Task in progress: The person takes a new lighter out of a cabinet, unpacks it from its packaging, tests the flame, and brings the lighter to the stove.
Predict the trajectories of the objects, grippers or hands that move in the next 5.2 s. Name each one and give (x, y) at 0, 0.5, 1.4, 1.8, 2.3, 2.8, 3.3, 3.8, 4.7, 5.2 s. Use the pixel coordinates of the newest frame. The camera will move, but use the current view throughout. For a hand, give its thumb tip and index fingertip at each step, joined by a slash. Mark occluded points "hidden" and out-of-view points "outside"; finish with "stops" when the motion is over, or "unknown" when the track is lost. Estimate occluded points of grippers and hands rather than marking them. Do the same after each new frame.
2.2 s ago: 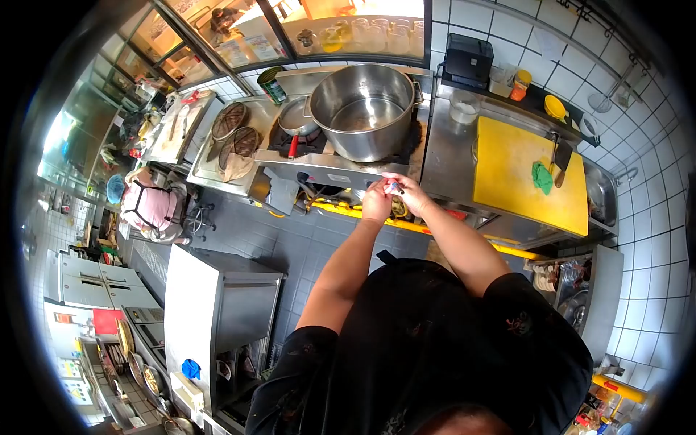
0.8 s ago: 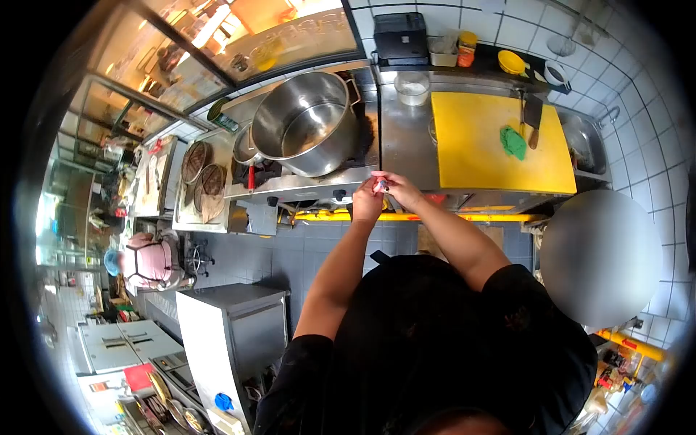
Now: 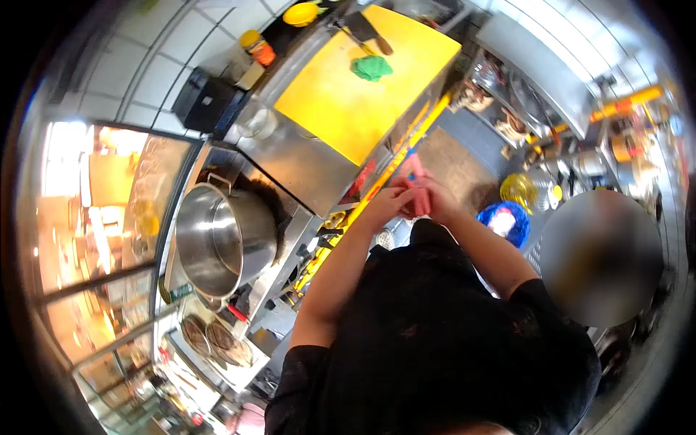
pink long-neck lighter: (420, 196) (474, 270) (437, 249) (435, 246) (435, 248) (431, 242) (437, 245) (433, 243) (428, 238) (429, 236)
white jar with orange label: hidden hidden (344, 157) (344, 157) (344, 157) (344, 157) (344, 157) (344, 157) (363, 179) (359, 180)
left hand: (413, 191)/(418, 198) (391, 216)/(386, 216) (378, 165)/(371, 149) (347, 176)/(346, 170) (342, 183)/(336, 180) (389, 222)/(386, 206) (393, 307)/(369, 305) (391, 321)/(375, 320) (364, 180)/(368, 170) (360, 183)/(364, 171)
right hand: (417, 179)/(404, 174) (477, 267)/(474, 264) (438, 253)/(436, 253) (438, 250)/(435, 251) (438, 251)/(436, 253) (435, 247)/(434, 249) (439, 251)/(439, 252) (435, 249)/(434, 250) (431, 243)/(429, 247) (431, 241)/(429, 245)

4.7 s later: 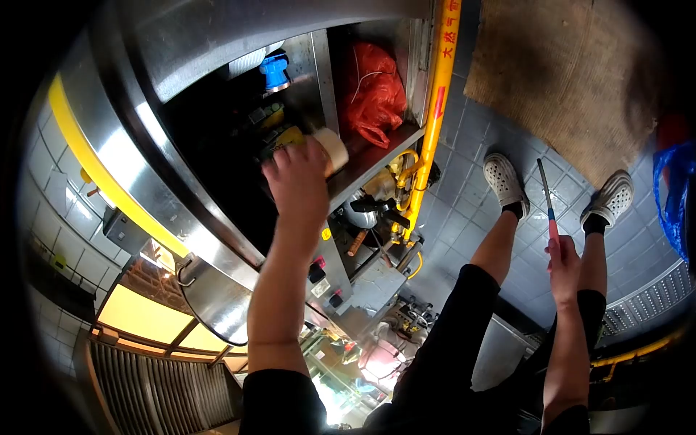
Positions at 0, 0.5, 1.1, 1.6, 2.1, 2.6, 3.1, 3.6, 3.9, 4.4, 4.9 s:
pink long-neck lighter: (552, 222) (551, 222) (553, 228) (568, 239) hidden hidden hidden hidden hidden hidden hidden
white jar with orange label: (321, 154) (313, 161) (289, 123) (285, 134) stops
left hand: (311, 165)/(308, 138) (305, 178)/(302, 147) (286, 132)/(283, 103) (362, 196)/(367, 159) (387, 385)/(384, 367) unknown
right hand: (555, 241)/(552, 245) (553, 241)/(549, 244) (551, 247)/(548, 247) (564, 258)/(561, 256) unknown

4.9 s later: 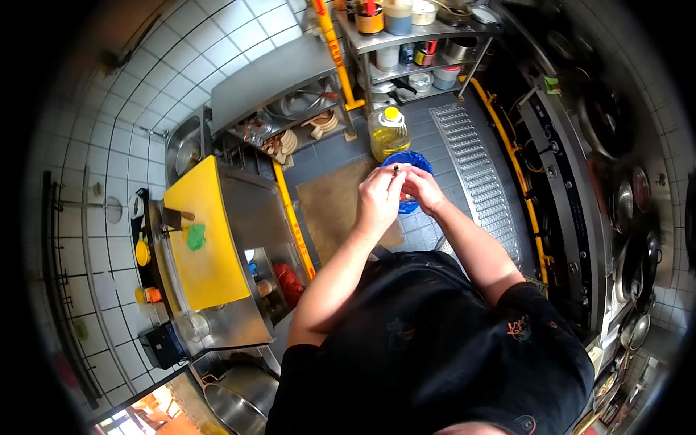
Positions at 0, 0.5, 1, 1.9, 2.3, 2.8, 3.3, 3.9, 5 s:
pink long-neck lighter: (398, 176) (346, 188) (347, 191) (329, 185) (330, 196) (319, 188) stops
steel sliding cabinet door (front): (259, 226) (259, 226) (259, 226) (259, 226) (259, 226) (256, 243) (279, 283) (274, 302) (274, 302)
steel sliding cabinet door (rear): (248, 190) (248, 190) (248, 190) (248, 190) (248, 190) (248, 190) (248, 190) (262, 237) (258, 275)
left hand: (401, 173)/(401, 169) (331, 182)/(329, 181) (331, 182)/(328, 184) (287, 185)/(287, 187) (266, 198)/(262, 196) (268, 215)/(261, 213) (274, 247)/(269, 246) stops
right hand: (404, 172)/(396, 172) (340, 194)/(333, 204) (340, 196)/(331, 206) (322, 191)/(326, 190) (326, 197)/(330, 195) (321, 186)/(317, 183) (272, 205)/(265, 191) (278, 232)/(271, 222) (271, 211)/(269, 210)

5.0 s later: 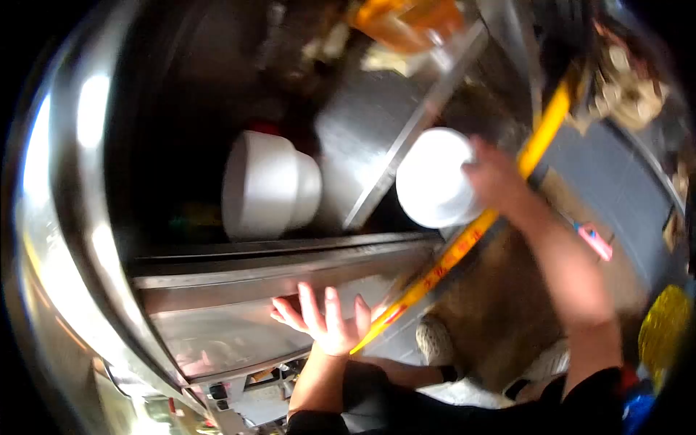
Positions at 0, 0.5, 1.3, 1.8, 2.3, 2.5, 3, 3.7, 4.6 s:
stack of white plastic bowls: (439, 177) (547, 266) (542, 271) stops
red bowls wrapped in clear plastic: (446, 124) (446, 124) (421, 119) (496, 302) (482, 306) stops
left hand: (356, 302)/(329, 287) (488, 258)/(462, 212) (396, 124)/(403, 110) (451, 320)/(474, 306) (477, 303)/(452, 283) (473, 187)/(440, 159) (406, 135)/(393, 120) (351, 124)/(335, 126) (364, 130)/(360, 136)
right hand: (468, 172)/(467, 161) (572, 259)/(569, 235) (604, 225)/(609, 212) (610, 217)/(612, 211) (614, 213)/(614, 208) stops

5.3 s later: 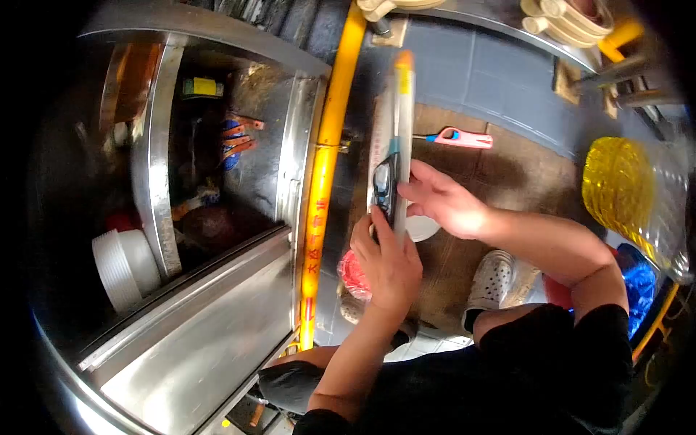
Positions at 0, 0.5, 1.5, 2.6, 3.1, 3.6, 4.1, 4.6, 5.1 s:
new black lighter in blister pack: (391, 152) (402, 154) (433, 191) (458, 192) (450, 179) (452, 182) (464, 182) (485, 169) (466, 162)
stack of white plastic bowls: (420, 223) (420, 223) (420, 223) (372, 201) (223, 153) (218, 129) stops
red bowls wrapped in clear plastic: (353, 273) (353, 273) (353, 273) (353, 273) (353, 273) (372, 266) (389, 248) (323, 213) (229, 197)
left hand: (405, 236)/(371, 208) (422, 241)/(378, 207) (448, 267)/(412, 212) (360, 233)/(352, 210) (211, 172)/(224, 163) (362, 272)/(341, 261) (379, 273)/(382, 268) (307, 261)/(310, 246) (313, 219)/(301, 205)
right hand: (407, 187)/(389, 174) (434, 152)/(408, 148) (466, 109)/(432, 101) (440, 177)/(410, 161) (438, 153)/(401, 135) (439, 160)/(408, 146) (448, 159)/(418, 144) (470, 137)/(441, 126) (467, 111)/(431, 113)

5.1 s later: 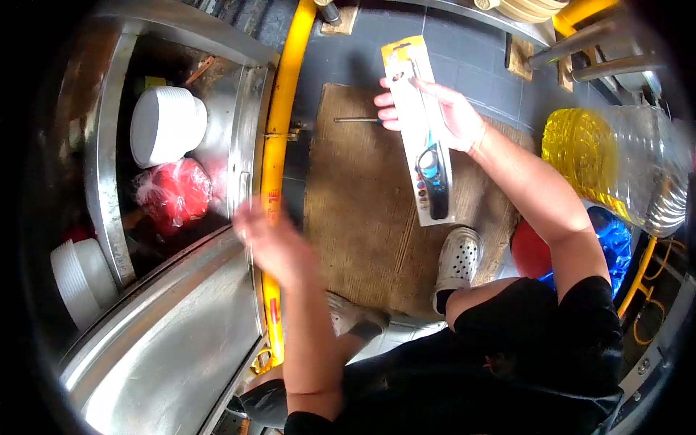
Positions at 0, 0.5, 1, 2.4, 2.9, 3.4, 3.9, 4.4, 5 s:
new black lighter in blister pack: (420, 130) (409, 134) (382, 120) (380, 111) (372, 128) (343, 113) (354, 117) (339, 117) (345, 122)
left hand: (263, 206)/(250, 194) (425, 208)/(392, 165) (402, 184)/(380, 148) (396, 176)/(367, 150) (387, 175)/(365, 146) (360, 167)/(336, 144) (366, 175)/(343, 151) (365, 180)/(353, 162) (370, 181)/(362, 165)
right hand: (418, 78)/(381, 85) (413, 68)/(380, 77) (384, 114)/(368, 104) (390, 133)/(363, 112) (386, 119)/(367, 111) (371, 158)/(369, 153) (375, 163)/(370, 159) (380, 157)/(373, 165) (378, 157)/(378, 166)

